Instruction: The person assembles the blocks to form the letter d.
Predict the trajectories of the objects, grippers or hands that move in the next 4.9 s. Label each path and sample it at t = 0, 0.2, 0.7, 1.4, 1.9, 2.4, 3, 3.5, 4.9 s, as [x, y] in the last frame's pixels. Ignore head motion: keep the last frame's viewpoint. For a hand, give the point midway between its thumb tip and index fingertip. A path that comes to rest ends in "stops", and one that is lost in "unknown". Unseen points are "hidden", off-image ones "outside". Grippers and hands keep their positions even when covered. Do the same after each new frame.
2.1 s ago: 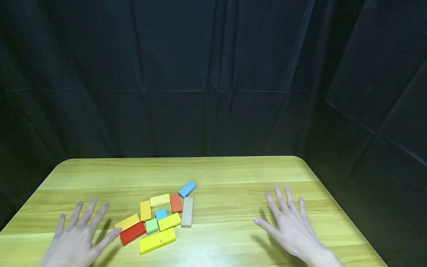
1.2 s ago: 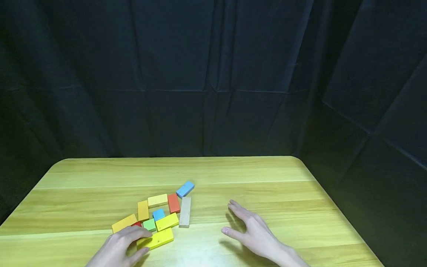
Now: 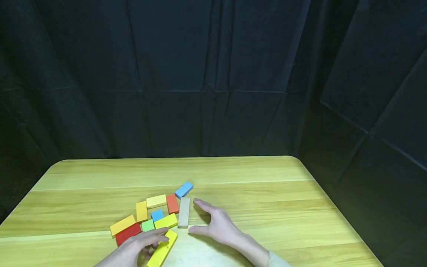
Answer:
long yellow block: [162, 249] [164, 250] [165, 251] [172, 254] [181, 255] [191, 255] [205, 253] [215, 254] [226, 252]
plain wooden block: [184, 212] [184, 212] [184, 212] [189, 215] [196, 217] [204, 217] [213, 217] [221, 217] [222, 217]
left hand: [177, 249] [177, 249] [176, 249] [180, 248] [189, 249] [198, 249] [214, 249] [224, 248] [232, 247]
right hand: [200, 209] [197, 208] [195, 207] [200, 212] [207, 213] [214, 213] [223, 213] [229, 213] [231, 211]

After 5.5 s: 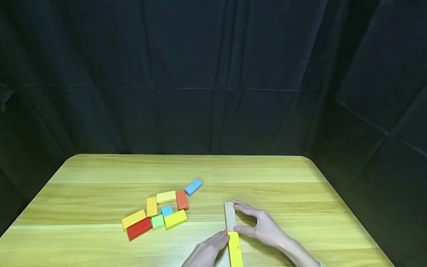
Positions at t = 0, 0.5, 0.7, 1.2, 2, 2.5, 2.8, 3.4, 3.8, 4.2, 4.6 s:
left hand: [241, 245] [241, 246] [241, 246] [241, 246] [233, 244] [227, 239] [220, 235] [198, 218] [191, 214] [188, 217] [188, 218]
right hand: [240, 211] [240, 215] [241, 218] [240, 222] stops

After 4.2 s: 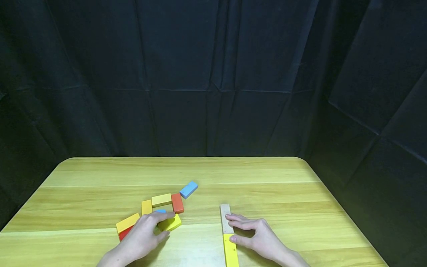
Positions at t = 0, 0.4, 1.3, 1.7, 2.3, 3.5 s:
short bright yellow block: [170, 223] [170, 226] [174, 235] [180, 234] [199, 220] [220, 196]
left hand: [183, 219] [184, 221] [185, 229] [191, 229] [207, 216] [227, 192]

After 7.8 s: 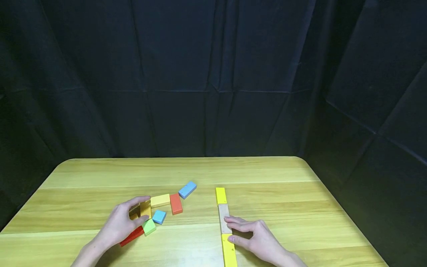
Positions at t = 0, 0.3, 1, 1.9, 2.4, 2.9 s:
short orange block: [145, 210] [145, 210] [146, 209] [146, 209] [145, 208] [142, 201]
left hand: [161, 204] [159, 206] [157, 206] [157, 205] [157, 203] [153, 198]

